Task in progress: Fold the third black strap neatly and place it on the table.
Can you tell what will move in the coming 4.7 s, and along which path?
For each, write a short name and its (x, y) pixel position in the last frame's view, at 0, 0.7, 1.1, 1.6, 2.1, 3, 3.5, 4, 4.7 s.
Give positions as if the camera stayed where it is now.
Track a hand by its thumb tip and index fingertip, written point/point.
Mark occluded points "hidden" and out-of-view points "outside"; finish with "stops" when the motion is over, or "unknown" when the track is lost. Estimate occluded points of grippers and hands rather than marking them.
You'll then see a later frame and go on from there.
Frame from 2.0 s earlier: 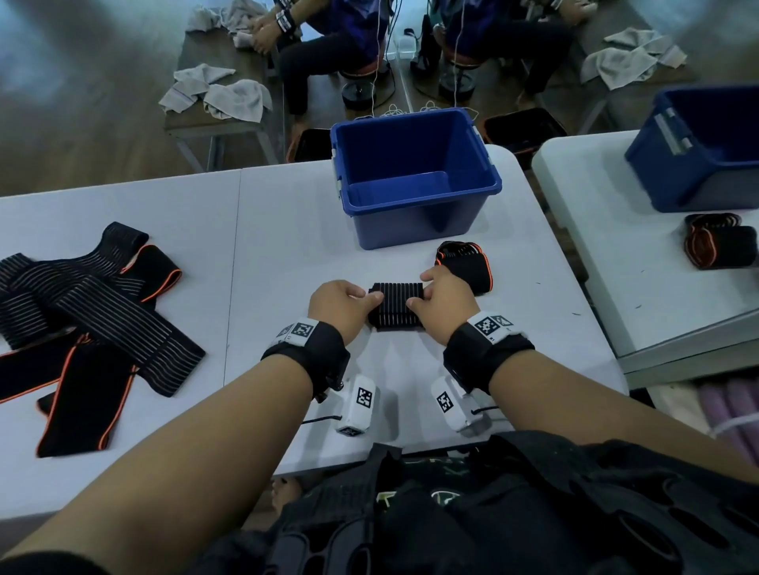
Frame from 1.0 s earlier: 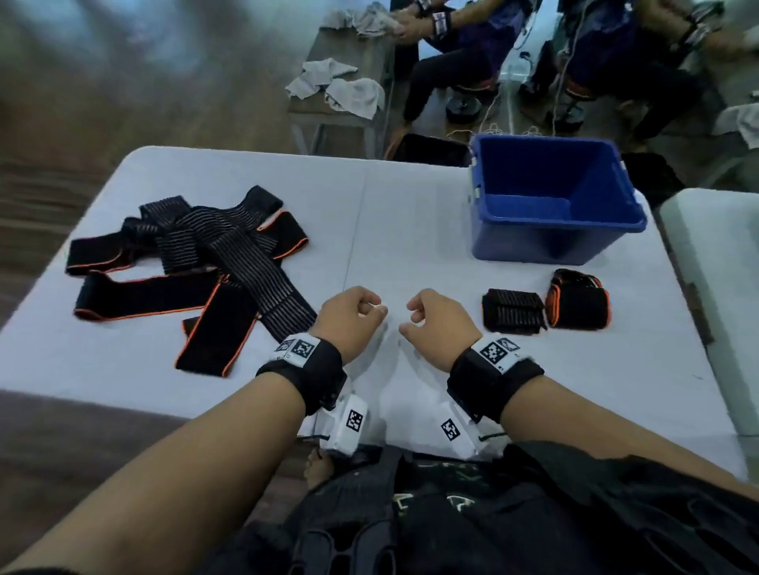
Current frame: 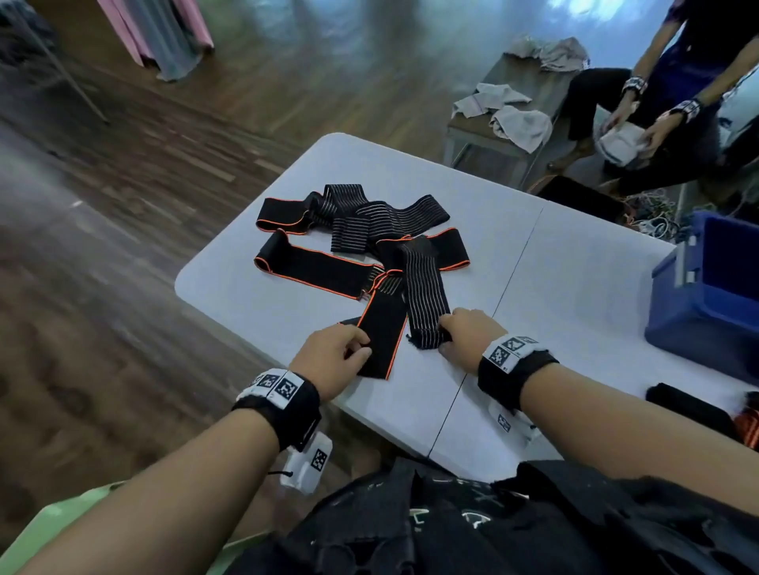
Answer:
black strap with grey stripes: (421, 270) (427, 264) (423, 260) (467, 201) (608, 177) (659, 206) (633, 221) (627, 213) (590, 204)
left hand: (367, 346)/(368, 339) (363, 241)/(355, 224) (349, 219)/(355, 210) (428, 88)/(430, 62) outside outside (752, 10)/outside (689, 30)/outside (645, 64)/(697, 3)
right hand: (445, 341)/(444, 333) (462, 310)/(475, 296) (458, 286)/(451, 273) (508, 154)/(501, 131) outside outside outside outside (609, 216)/(638, 186)

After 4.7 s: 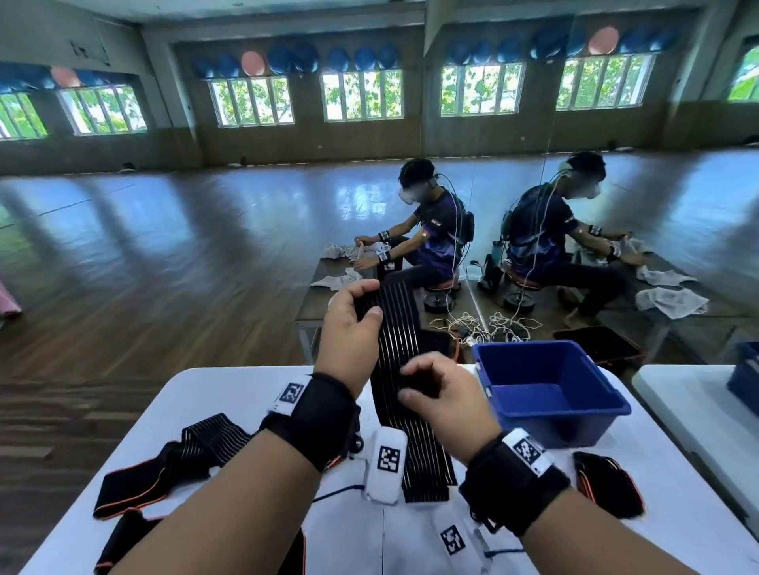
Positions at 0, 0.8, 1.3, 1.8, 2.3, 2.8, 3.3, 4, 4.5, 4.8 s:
black strap with grey stripes: (397, 379) (399, 522) (393, 505) (396, 498) (405, 506) (406, 502) (402, 508) (400, 523) (405, 533) (405, 545)
left hand: (374, 311)/(379, 286) (375, 415)/(390, 404) (379, 406)/(375, 395) (372, 574)/(371, 573) outside outside outside outside outside outside
right hand: (400, 397)/(403, 377) outside outside outside outside outside outside outside outside outside

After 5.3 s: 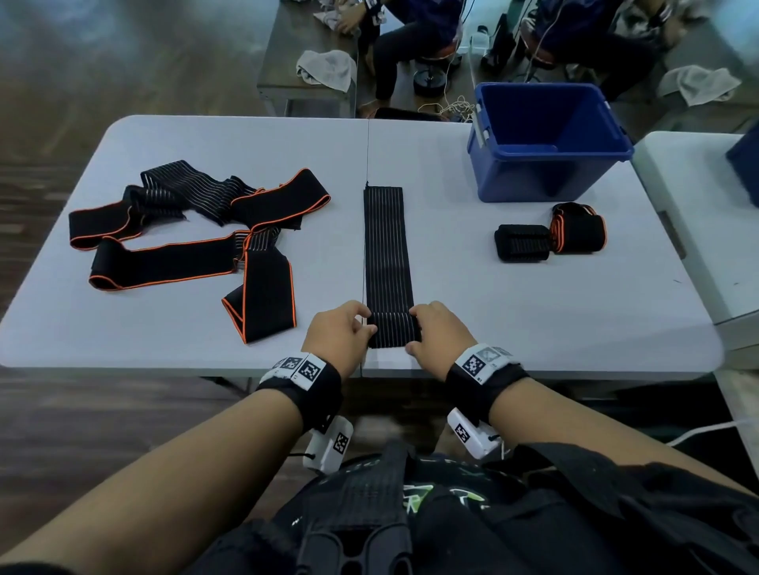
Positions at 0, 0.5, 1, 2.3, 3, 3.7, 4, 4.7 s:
black strap with grey stripes: (388, 267) (387, 265) (386, 268) (382, 265) (378, 277) (374, 283) (386, 272) (460, 241)
left hand: (373, 321)/(366, 313) (374, 313)/(368, 329) (374, 310)/(371, 299) (373, 300)/(369, 294) (374, 289)/(363, 278) (357, 269)/(344, 287) (373, 263)/(364, 270) (451, 249)/(433, 237)
right hand: (406, 343)/(411, 311) (413, 304)/(428, 331) (404, 320)/(413, 295) (410, 298)/(410, 287) (393, 296)/(402, 275) (385, 267)/(406, 280) (407, 259)/(412, 258) (496, 234)/(494, 222)

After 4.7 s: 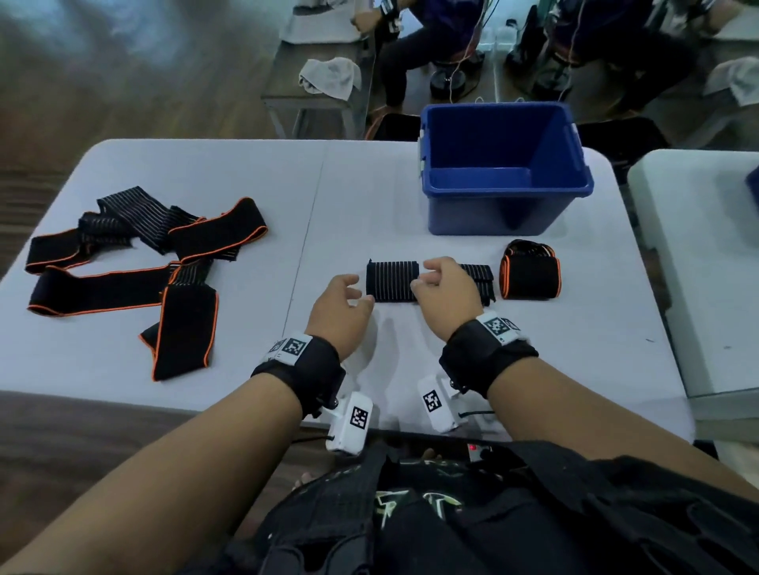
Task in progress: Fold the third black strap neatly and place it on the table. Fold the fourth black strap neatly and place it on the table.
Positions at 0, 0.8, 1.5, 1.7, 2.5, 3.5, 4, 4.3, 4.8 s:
black strap with orange edges: (187, 306) (189, 308) (194, 297) (179, 299) (249, 278) (176, 186) (201, 187) (212, 193) (227, 233)
left hand: (368, 294)/(357, 278) (160, 317)/(147, 312) (167, 328)/(162, 316) (156, 332)/(146, 326) (181, 288)/(189, 286) (116, 133)/(111, 111) (144, 115)/(148, 90) (126, 81)/(129, 52) (178, 161)/(169, 137)
right hand: (418, 280)/(424, 264) (252, 322)/(257, 319) (170, 282)/(198, 277) (155, 290)/(169, 291) (212, 227)/(220, 244) (170, 119)/(160, 112) (176, 137)/(164, 72) (199, 142)/(210, 94) (214, 123)/(201, 100)

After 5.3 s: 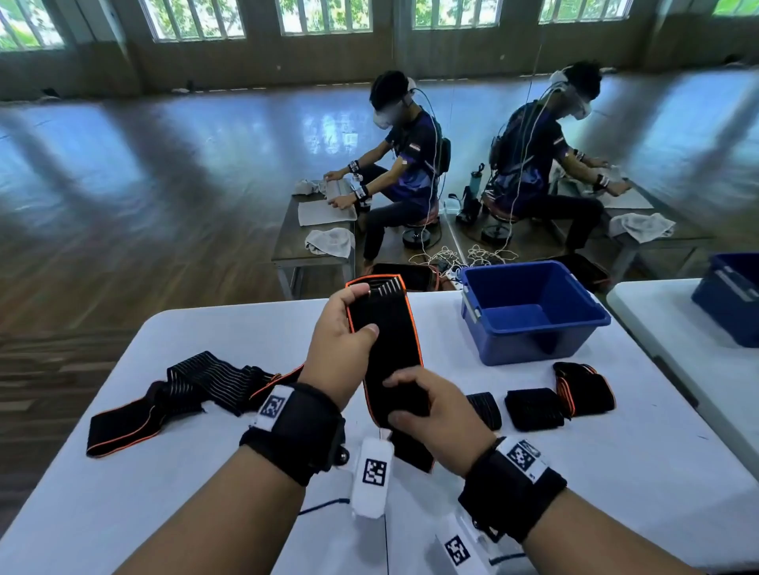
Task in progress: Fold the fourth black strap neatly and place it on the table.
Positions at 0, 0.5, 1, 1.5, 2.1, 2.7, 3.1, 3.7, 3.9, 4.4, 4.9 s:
black strap with orange edges: (391, 362) (391, 439) (393, 440) (391, 436) (391, 431) (395, 433) stops
left hand: (372, 329)/(370, 289) (371, 375)/(375, 350) (383, 381)/(382, 358) (347, 506)/(365, 499) (369, 494)/(368, 521) (375, 495)/(379, 495) (384, 531)/(380, 492) (377, 477)/(379, 486) (383, 482)/(379, 481) (378, 501)/(389, 474) (388, 459)/(376, 486)
right hand: (396, 418)/(387, 391) (414, 527)/(404, 491) (416, 512)/(414, 496) (440, 523)/(422, 496) (414, 489)/(433, 521) (419, 500)/(410, 489) (414, 528)/(407, 488) (412, 475)/(417, 486) (412, 472)/(424, 469) (415, 512)/(418, 465) (419, 451)/(435, 478)

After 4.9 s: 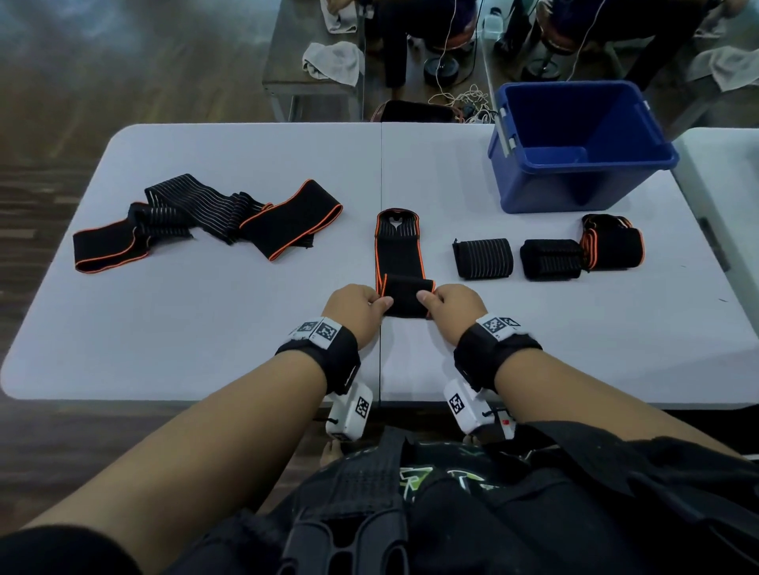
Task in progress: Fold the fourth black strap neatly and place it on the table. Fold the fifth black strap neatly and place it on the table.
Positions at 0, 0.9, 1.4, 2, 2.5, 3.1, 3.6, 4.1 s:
black strap with orange edges: (402, 266) (403, 260) (401, 275) (445, 318) (566, 338) (597, 304) (643, 309) (643, 309)
left hand: (388, 295)/(374, 318) (391, 312)/(381, 270) (375, 282)/(373, 297) (431, 288)/(426, 288) (491, 267)/(492, 242) (485, 270)/(485, 244) (410, 239)/(403, 223) (240, 242)/(230, 228)
right hand: (422, 291)/(434, 316) (418, 299)/(420, 276) (417, 275)/(435, 300) (451, 328)/(457, 290) (588, 334)/(623, 330) (635, 296)/(671, 298) (538, 227)/(552, 224) (335, 249)/(351, 247)

